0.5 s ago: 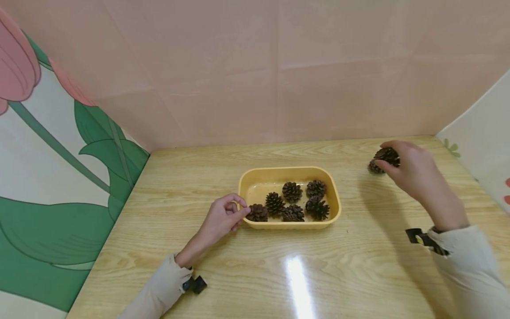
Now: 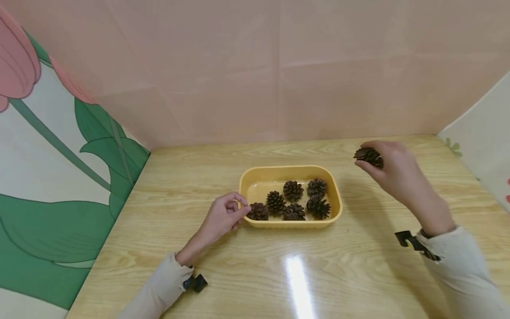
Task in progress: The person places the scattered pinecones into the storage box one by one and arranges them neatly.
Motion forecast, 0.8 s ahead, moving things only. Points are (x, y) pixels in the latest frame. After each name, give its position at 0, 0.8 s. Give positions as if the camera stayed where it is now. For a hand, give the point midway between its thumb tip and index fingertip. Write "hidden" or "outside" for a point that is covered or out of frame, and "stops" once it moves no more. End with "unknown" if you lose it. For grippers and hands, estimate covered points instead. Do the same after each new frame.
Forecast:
large brown pinecone: (369, 157) (331, 156)
right hand: (368, 155) (335, 157)

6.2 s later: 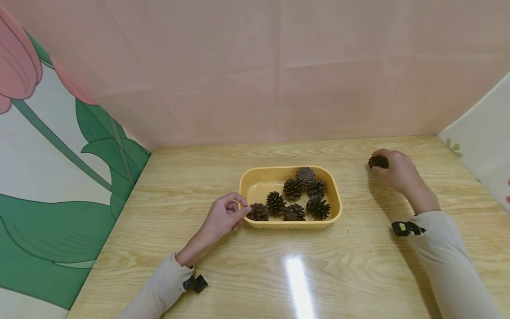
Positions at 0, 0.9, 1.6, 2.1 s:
small brown pinecone: (379, 162) (367, 155) (347, 157) (333, 161)
right hand: (383, 162) (371, 154) (351, 157) (338, 160)

